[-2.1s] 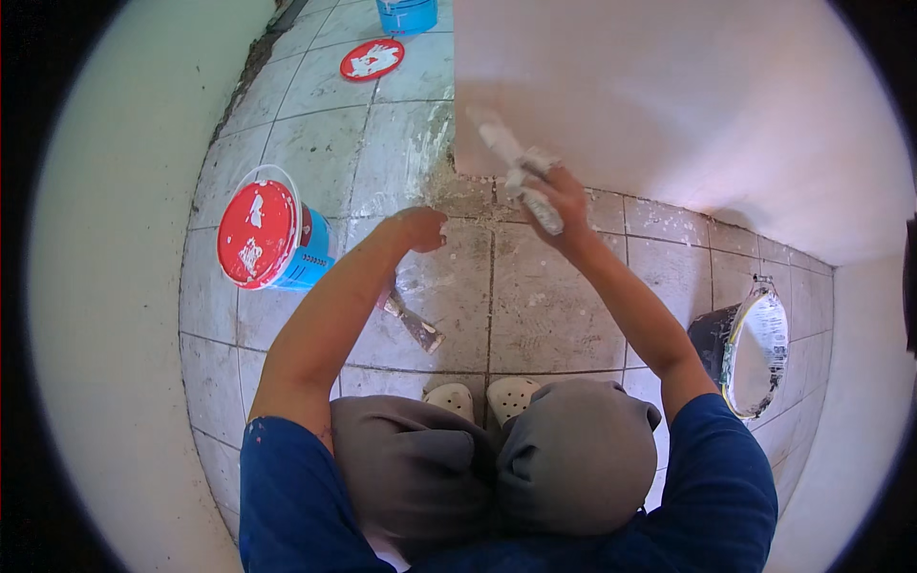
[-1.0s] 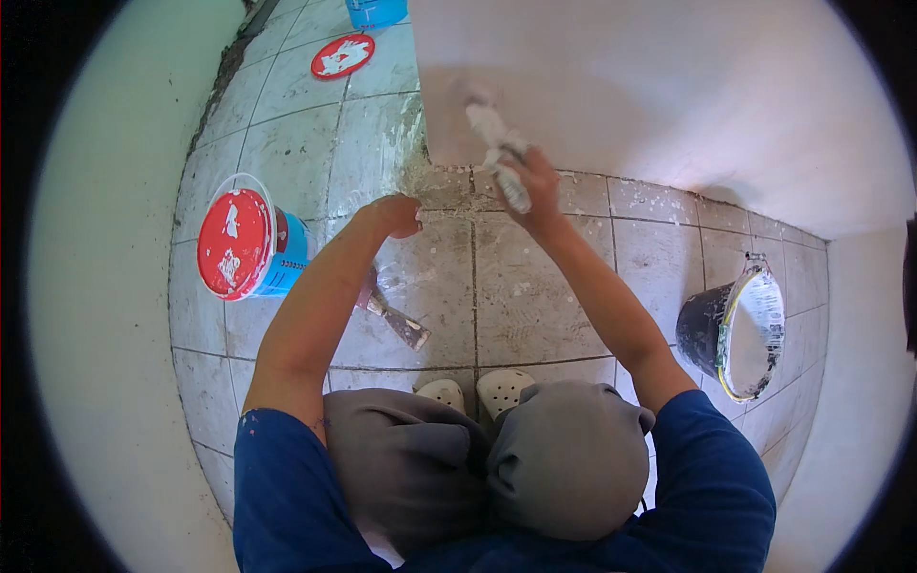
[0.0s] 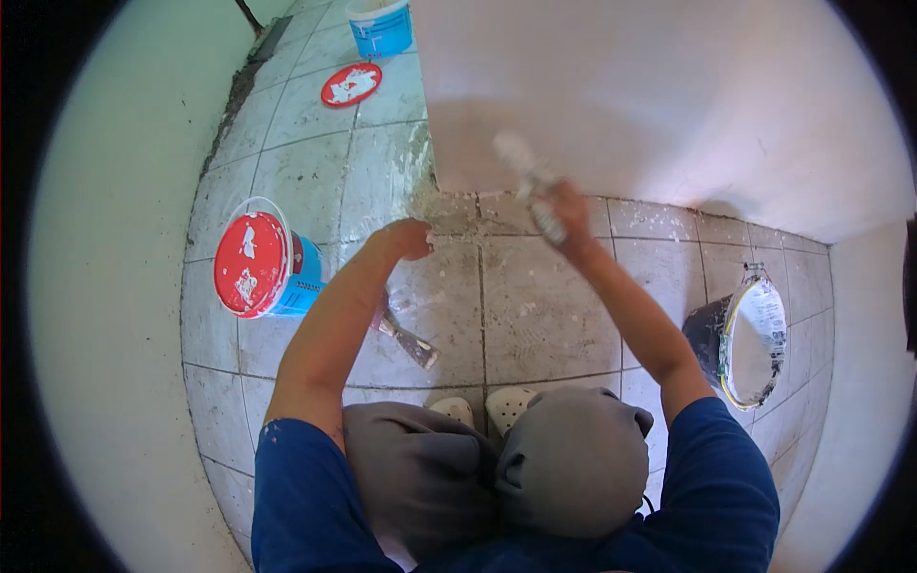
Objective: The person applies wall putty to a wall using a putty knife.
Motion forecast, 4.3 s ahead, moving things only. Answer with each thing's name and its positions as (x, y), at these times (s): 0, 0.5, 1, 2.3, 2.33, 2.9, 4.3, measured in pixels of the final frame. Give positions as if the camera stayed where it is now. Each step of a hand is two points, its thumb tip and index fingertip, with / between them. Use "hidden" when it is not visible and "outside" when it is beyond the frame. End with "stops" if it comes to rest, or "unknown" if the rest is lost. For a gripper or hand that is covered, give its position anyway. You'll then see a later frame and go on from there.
putty-covered paintbrush: (532, 182) (528, 203) (520, 214) (533, 206) (539, 205) (586, 193) (682, 225)
left hand: (431, 250)/(425, 233) (436, 254)/(431, 235) (446, 252)/(442, 235) (482, 254)/(478, 235) (489, 253)/(486, 235) (530, 265)/(524, 248) (580, 255)/(580, 240)
right hand: (533, 210)/(529, 192) (532, 245)/(524, 218) (529, 240)/(521, 218) (539, 228)/(529, 210) (543, 224)/(534, 206) (584, 221)/(583, 199) (681, 235)/(676, 225)

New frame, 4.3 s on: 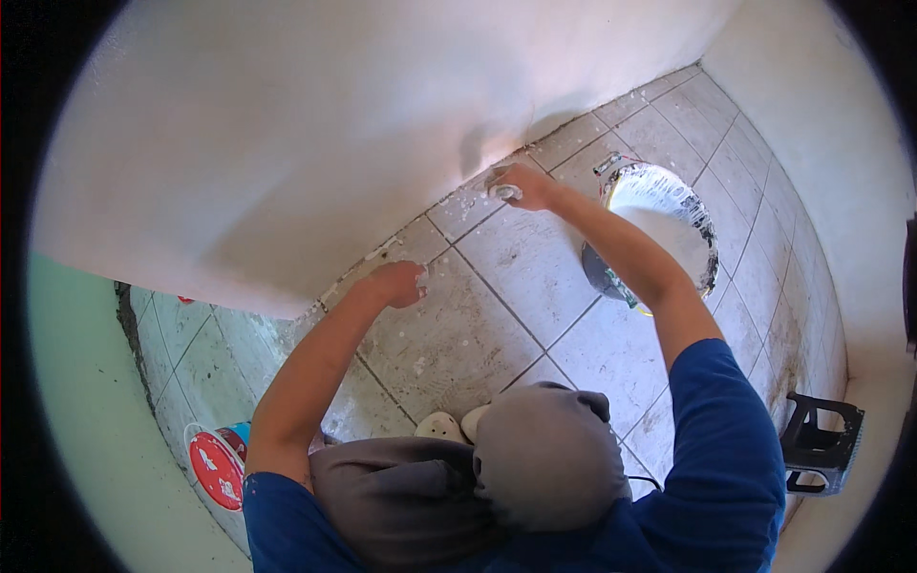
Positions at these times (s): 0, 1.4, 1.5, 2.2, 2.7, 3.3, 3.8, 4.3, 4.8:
putty-covered paintbrush: (500, 186) (700, 259) (693, 270) (664, 262) (703, 242) (701, 236) (714, 230) (726, 197) (772, 47)
left hand: (425, 292)/(420, 275) (508, 296)/(502, 291) (564, 311)/(557, 310) (625, 316)/(597, 319) (619, 324)/(598, 332) (637, 316)/(622, 323) (722, 253)/(700, 262) (724, 297)/(705, 293) (806, 335)/(756, 320)
right hand: (507, 196)/(493, 193) (708, 253)/(717, 257) (696, 268)/(707, 269) (668, 260)/(673, 260) (719, 240)/(713, 241) (716, 246)/(713, 243) (727, 228)/(720, 224) (742, 197)/(734, 197) (799, 66)/(784, 65)

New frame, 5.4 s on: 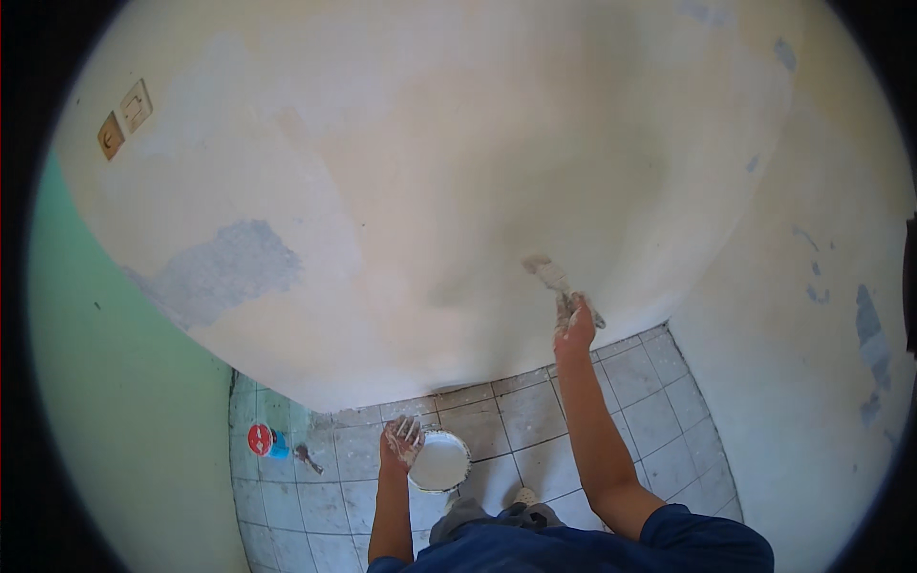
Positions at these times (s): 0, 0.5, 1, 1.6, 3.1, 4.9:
putty-covered paintbrush: (560, 286) (592, 223) (603, 195) (629, 139) (611, 102) (532, 253)
left hand: (392, 422)/(402, 416) (416, 351)/(426, 348) (462, 277)/(473, 274) (496, 264)/(501, 263) (472, 286)/(478, 285) (519, 252)/(516, 254)
right hand: (578, 292)/(578, 291) (607, 228)/(608, 231) (611, 203)/(618, 207) (643, 144)/(644, 149) (615, 112)/(622, 118) (617, 172)/(632, 152)

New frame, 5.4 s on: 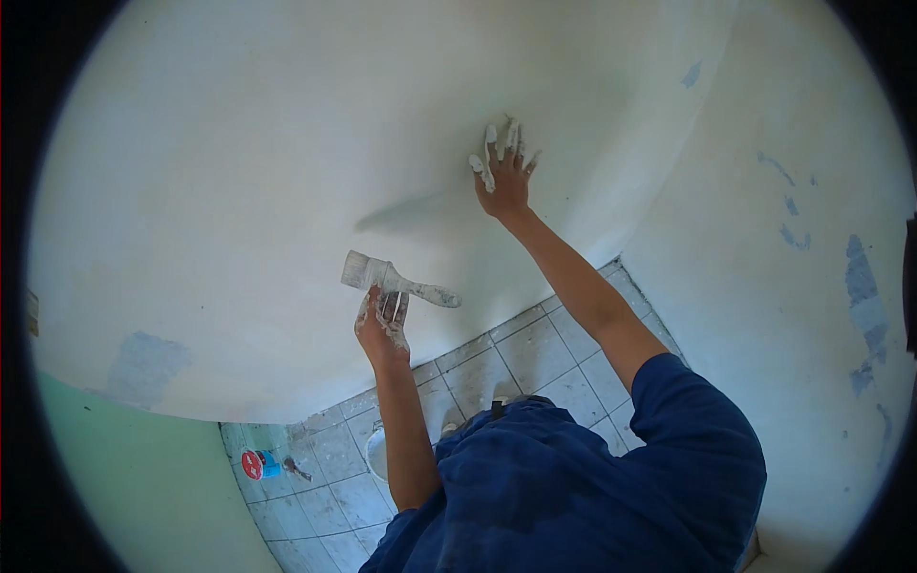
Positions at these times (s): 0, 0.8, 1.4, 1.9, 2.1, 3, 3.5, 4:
putty-covered paintbrush: (394, 282) (363, 318) (378, 329) (371, 340) (370, 335) (347, 286) (336, 248) (330, 249)
left hand: (376, 290)/(379, 283) (340, 328)/(345, 320) (323, 345)/(329, 334) (321, 351)/(326, 343) (319, 346)/(325, 338) (328, 285)/(336, 285) (310, 293)/(333, 284) (301, 330)/(316, 316)
right hand: (476, 165)/(495, 129) (502, 170)/(518, 135) (583, 122)/(542, 127) (512, 176)/(528, 147) (513, 202)/(522, 176) (362, 281)/(339, 272) (347, 249)/(324, 244) (349, 251)/(325, 249)

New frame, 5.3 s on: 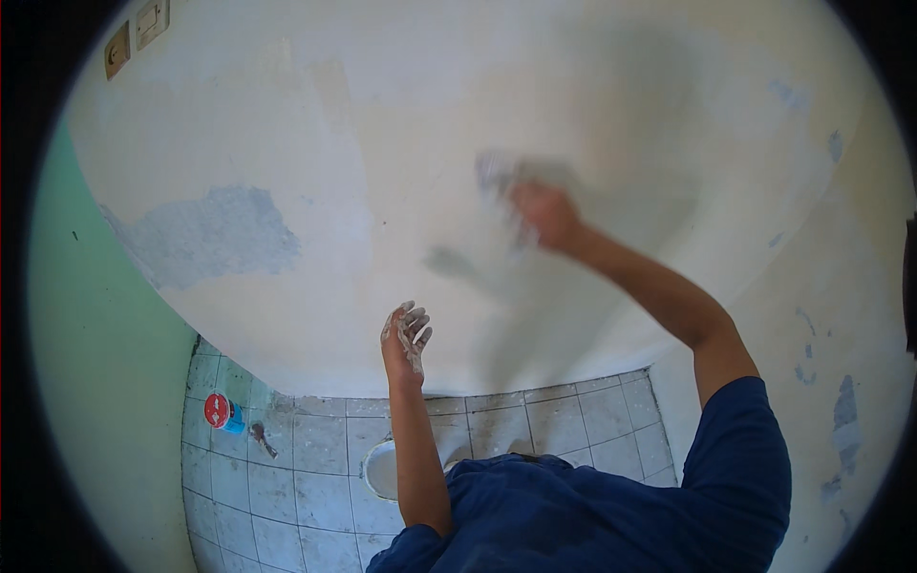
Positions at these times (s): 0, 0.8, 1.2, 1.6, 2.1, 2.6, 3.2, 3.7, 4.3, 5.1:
putty-covered paintbrush: (509, 198) (477, 241) (465, 116) (425, 87) (452, 285) (524, 328) (485, 420) (433, 456) (423, 472) (428, 430)
left hand: (400, 311)/(410, 303) (375, 318)/(385, 310) (377, 326)/(388, 317) (353, 331)/(365, 321) (348, 352)/(358, 342) (409, 399)/(415, 394) (431, 514)/(437, 510) (422, 511)/(426, 511) (426, 496)/(421, 499) (398, 504)/(397, 500)
right hand: (525, 217)/(510, 198) (478, 253)/(464, 235) (477, 145)/(465, 120) (430, 108)/(421, 82) (460, 294)/(451, 276) (527, 326)/(523, 320) (479, 424)/(476, 411) (429, 464)/(428, 455) (425, 476)/(419, 468) (426, 430)/(424, 428)

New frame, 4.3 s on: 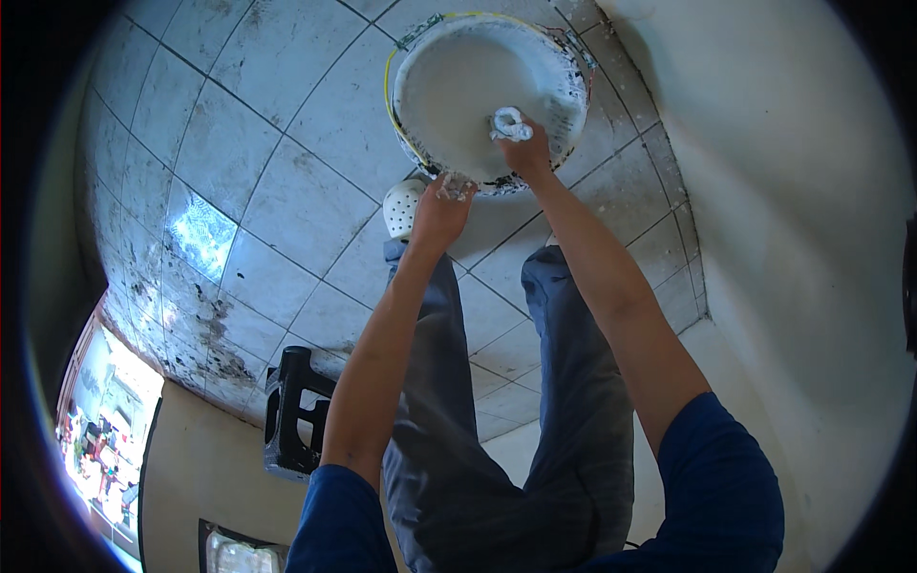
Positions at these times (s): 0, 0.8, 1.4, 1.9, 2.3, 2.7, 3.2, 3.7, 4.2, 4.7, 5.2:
putty-covered paintbrush: (504, 126) (774, 230) hidden (898, 369) hidden (887, 335) hidden hidden hidden hidden hidden
left hand: (477, 185)/(455, 172) (444, 234)/(444, 202) unknown
right hand: (501, 135)/(506, 115) (784, 236)/(767, 206) unknown

